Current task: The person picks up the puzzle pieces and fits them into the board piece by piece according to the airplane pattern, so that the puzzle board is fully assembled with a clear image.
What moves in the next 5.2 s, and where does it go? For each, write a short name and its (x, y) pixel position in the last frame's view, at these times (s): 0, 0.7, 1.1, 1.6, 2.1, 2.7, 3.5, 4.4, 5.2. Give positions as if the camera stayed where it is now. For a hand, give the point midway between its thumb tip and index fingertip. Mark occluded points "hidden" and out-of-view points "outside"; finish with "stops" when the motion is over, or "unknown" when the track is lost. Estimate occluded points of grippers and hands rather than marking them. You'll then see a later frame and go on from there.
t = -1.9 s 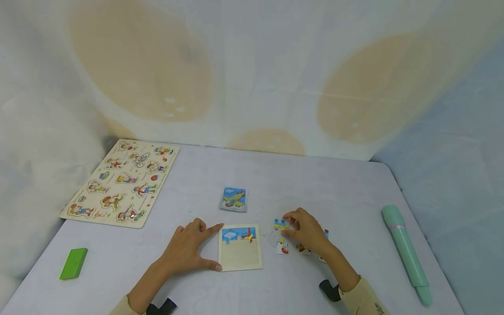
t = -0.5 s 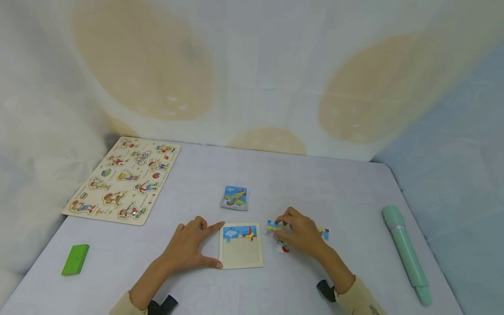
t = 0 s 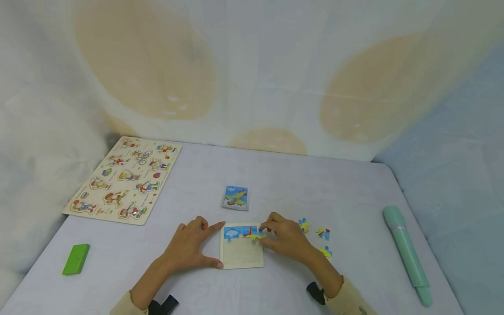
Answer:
blue and yellow edge puzzle piece: (255, 235) (236, 244) (230, 246) stops
right hand: (261, 237) (239, 246) (234, 246) (232, 244) (234, 254) (233, 256) (276, 240) (305, 228) (304, 228)

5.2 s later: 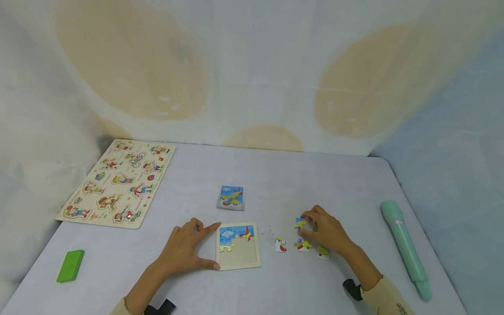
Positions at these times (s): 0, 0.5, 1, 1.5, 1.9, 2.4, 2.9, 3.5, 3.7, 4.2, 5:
yellow and blue airplane body puzzle piece: (300, 223) (301, 223) (288, 228) (274, 234) (259, 240) (246, 243) (240, 244) stops
right hand: (301, 226) (301, 226) (289, 231) (274, 236) (259, 243) (246, 245) (240, 245) (238, 244) (239, 250) (237, 257) (282, 238)

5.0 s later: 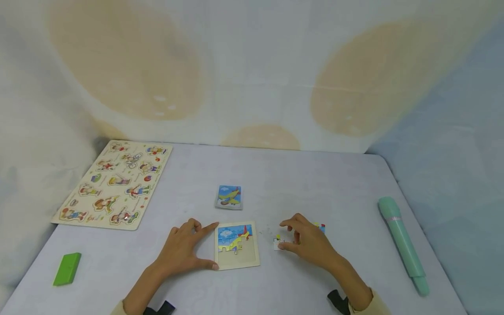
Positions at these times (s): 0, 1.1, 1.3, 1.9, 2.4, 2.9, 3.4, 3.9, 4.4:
blue, red and yellow edge puzzle piece: (322, 227) (320, 228) (320, 228) (319, 230) (319, 229) (308, 232) (290, 238) (273, 241) (264, 243)
right hand: (280, 237) (325, 230) (325, 230) (324, 232) (324, 231) (312, 234) (293, 240) (277, 243) (267, 245)

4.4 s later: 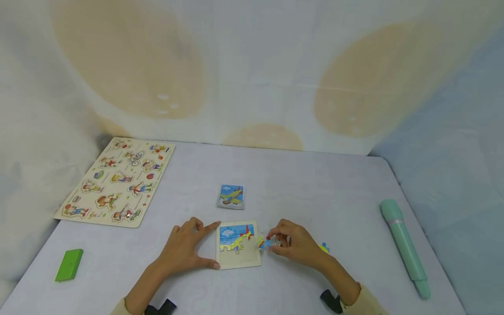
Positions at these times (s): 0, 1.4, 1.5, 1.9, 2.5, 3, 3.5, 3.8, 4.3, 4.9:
blue, red and yellow edge puzzle piece: (265, 243) (249, 242) stops
right hand: (269, 245) (253, 243) (253, 243) (250, 243) (249, 255) (250, 252) (273, 246) (279, 246) stops

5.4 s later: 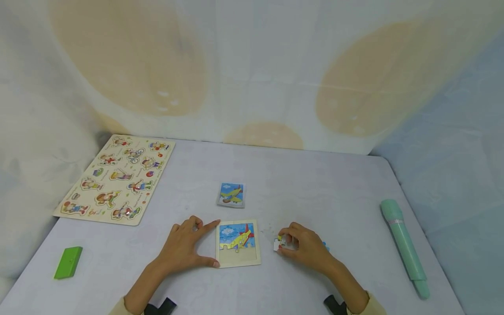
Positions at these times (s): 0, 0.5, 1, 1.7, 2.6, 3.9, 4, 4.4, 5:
white corner puzzle piece with red patch: (279, 243) (272, 247) (261, 251) (241, 254) (226, 255) stops
right hand: (280, 244) (273, 247) (261, 251) (242, 255) (226, 255) (229, 266) (233, 262) (254, 251) (280, 248)

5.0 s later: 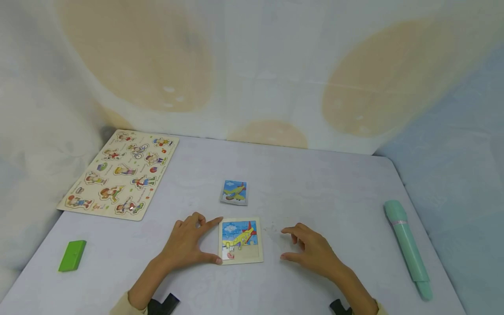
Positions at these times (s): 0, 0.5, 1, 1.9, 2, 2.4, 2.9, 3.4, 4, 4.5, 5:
yellow, red and white edge puzzle piece: (307, 242) (307, 242) (307, 242) (306, 244) (304, 243) (297, 244) (283, 246) (271, 246) (252, 248) (245, 251) (240, 251)
right hand: (282, 246) (301, 245) (308, 244) (307, 246) (306, 246) (300, 248) (287, 248) (274, 248) (256, 251) (249, 253) (245, 253)

